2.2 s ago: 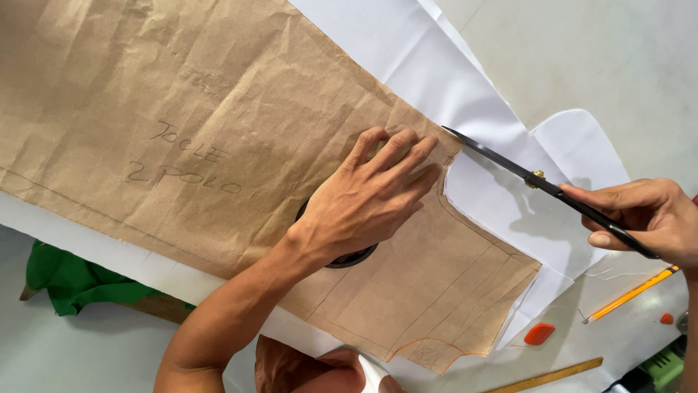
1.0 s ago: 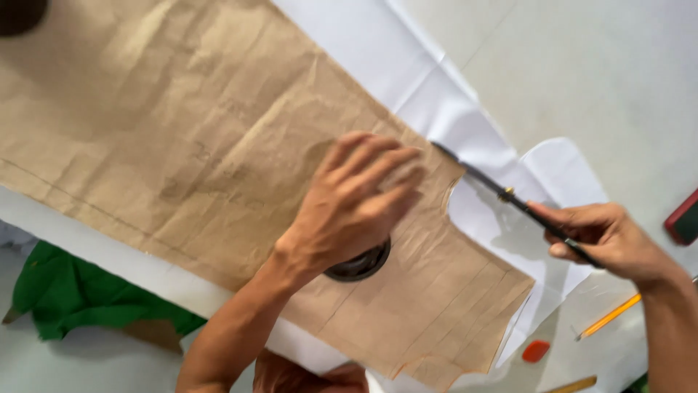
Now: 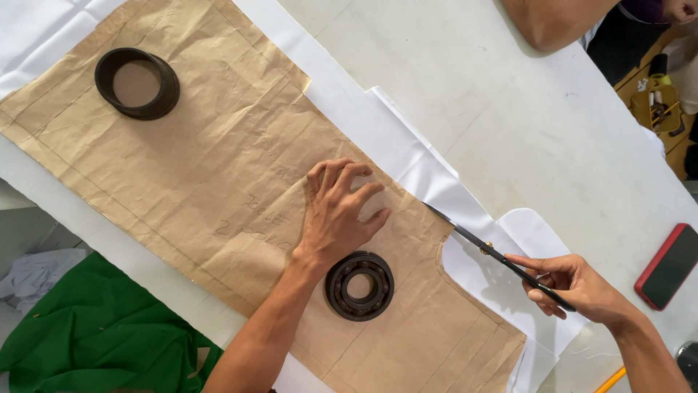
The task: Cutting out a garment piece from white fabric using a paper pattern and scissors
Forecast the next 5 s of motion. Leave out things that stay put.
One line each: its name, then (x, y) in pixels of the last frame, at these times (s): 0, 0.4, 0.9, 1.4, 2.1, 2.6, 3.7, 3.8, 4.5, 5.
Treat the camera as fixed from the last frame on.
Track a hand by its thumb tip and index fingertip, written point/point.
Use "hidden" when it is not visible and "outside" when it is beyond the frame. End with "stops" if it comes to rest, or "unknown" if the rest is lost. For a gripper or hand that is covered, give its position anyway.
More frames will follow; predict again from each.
black tailor's scissors with brass screw: (491, 252) (493, 251) (490, 248) (481, 245) (473, 240) (465, 234) (446, 226) (446, 226) (441, 224) (431, 218)
left hand: (387, 207)/(380, 192) (387, 206)/(380, 190) (390, 204)/(383, 190) (391, 204)/(385, 191) (392, 204)/(387, 189) (390, 202)/(387, 187) (378, 180)/(380, 183) (377, 180)/(379, 181) (339, 180)/(338, 155) (333, 175)/(336, 157)
right hand: (527, 296)/(504, 259) (531, 293)/(506, 256) (528, 290)/(501, 254) (517, 294)/(497, 253) (507, 288)/(489, 247) (498, 282)/(480, 241) (477, 277)/(464, 232) (475, 277)/(463, 231) (472, 273)/(458, 230) (458, 269)/(447, 225)

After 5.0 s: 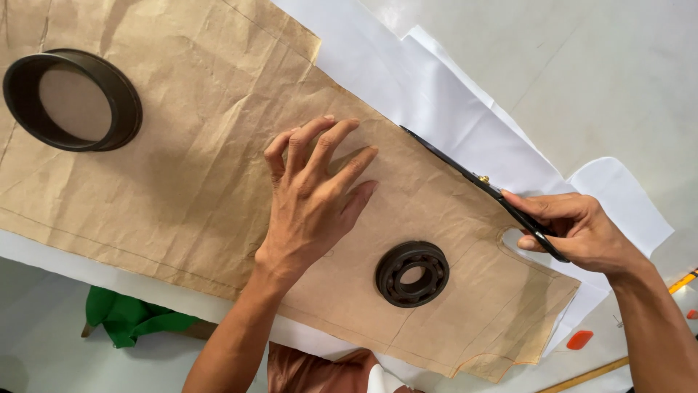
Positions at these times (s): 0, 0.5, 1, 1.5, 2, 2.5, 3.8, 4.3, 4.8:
black tailor's scissors with brass screw: (484, 187) (474, 179) (464, 170) (454, 163) (452, 162) (443, 156) (433, 152) stops
left hand: (369, 174)/(372, 157) (369, 174)/(370, 155) (367, 173)/(368, 155) (365, 172)/(365, 154) (363, 172)/(362, 154) (356, 173)/(359, 155) (318, 87)/(303, 48) (319, 85)/(304, 44) (320, 91)/(304, 44)
right hand: (519, 247)/(505, 195) (510, 237)/(496, 184) (500, 231)/(485, 177) (491, 225)/(477, 169) (488, 223)/(473, 168) (480, 215)/(466, 163) (471, 212)/(458, 160) (469, 211)/(456, 158) (471, 209)/(459, 154)

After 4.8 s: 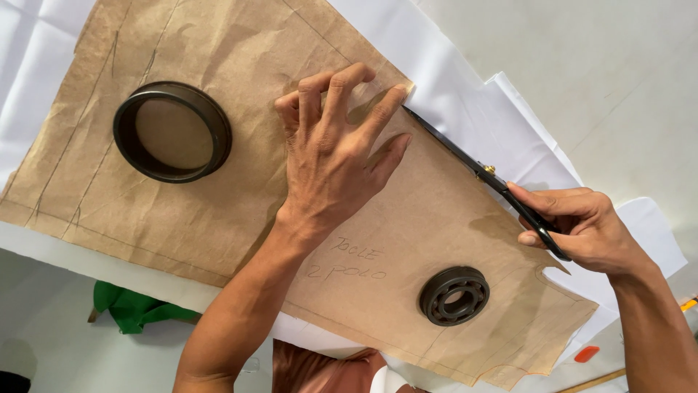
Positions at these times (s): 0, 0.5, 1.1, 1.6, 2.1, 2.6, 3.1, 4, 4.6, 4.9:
black tailor's scissors with brass screw: (489, 178) (492, 178) (499, 205) (419, 218) (379, 213) (360, 208) (381, 224) (491, 186) stops
left hand: (403, 129)/(403, 90) (402, 132)/(401, 93) (402, 133)/(403, 98) (388, 85)/(391, 94) (400, 80)/(402, 78) (408, 73)/(400, 79) stops
right hand: (520, 240)/(512, 187) (525, 240)/(518, 186) (519, 275)/(510, 219) (392, 294)/(426, 245) (326, 264)/(374, 235) (307, 258)/(357, 231) (334, 289)/(382, 250) (518, 250)/(511, 192) (522, 247)/(511, 185) (520, 247)/(510, 184)

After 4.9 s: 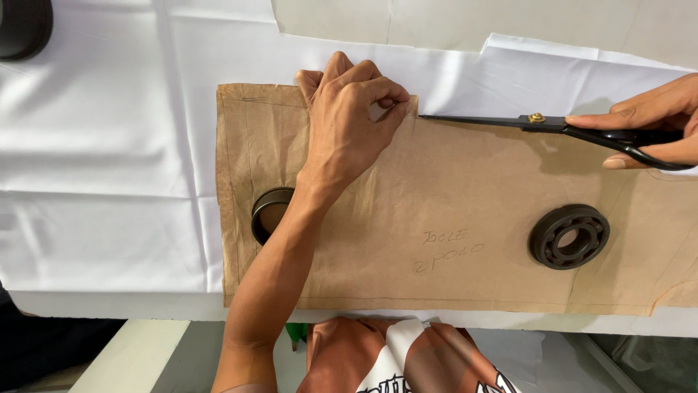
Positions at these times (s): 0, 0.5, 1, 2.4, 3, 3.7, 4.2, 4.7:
black tailor's scissors with brass screw: (543, 124) (563, 142) (493, 196) (416, 205) (417, 202) (416, 197) (417, 197) (436, 199)
left hand: (408, 97)/(406, 106) (405, 98)/(406, 105) (410, 97)/(406, 104) (405, 96)/(409, 98) (405, 97)/(412, 96) (406, 98)/(413, 95) (410, 96)/(414, 94) (402, 116)/(407, 103)
right hand: (609, 167)/(564, 115) (622, 195)/(584, 139) (530, 267)/(518, 214) (392, 259)/(418, 224) (389, 254)/(417, 221) (388, 250)/(419, 216) (396, 250)/(418, 217) (431, 267)/(448, 223)

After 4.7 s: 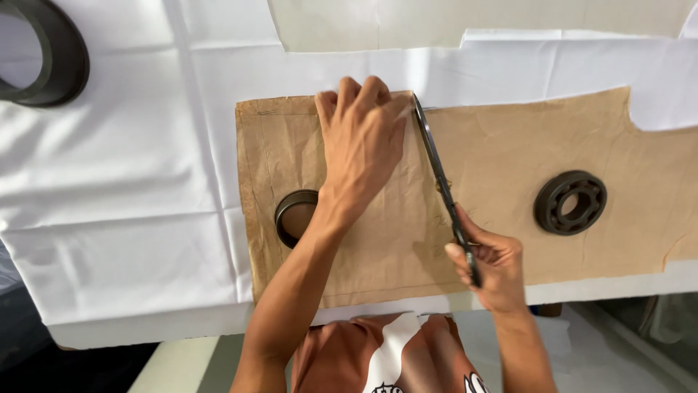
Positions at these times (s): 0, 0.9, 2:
black tailor's scissors with brass screw: (444, 188) (521, 98) (519, 79)
left hand: (403, 115)/(405, 103) (406, 130)/(405, 111) (408, 129)/(405, 107)
right hand: (449, 251)/(458, 209) (590, 135)/(551, 93) (592, 109)/(541, 69)

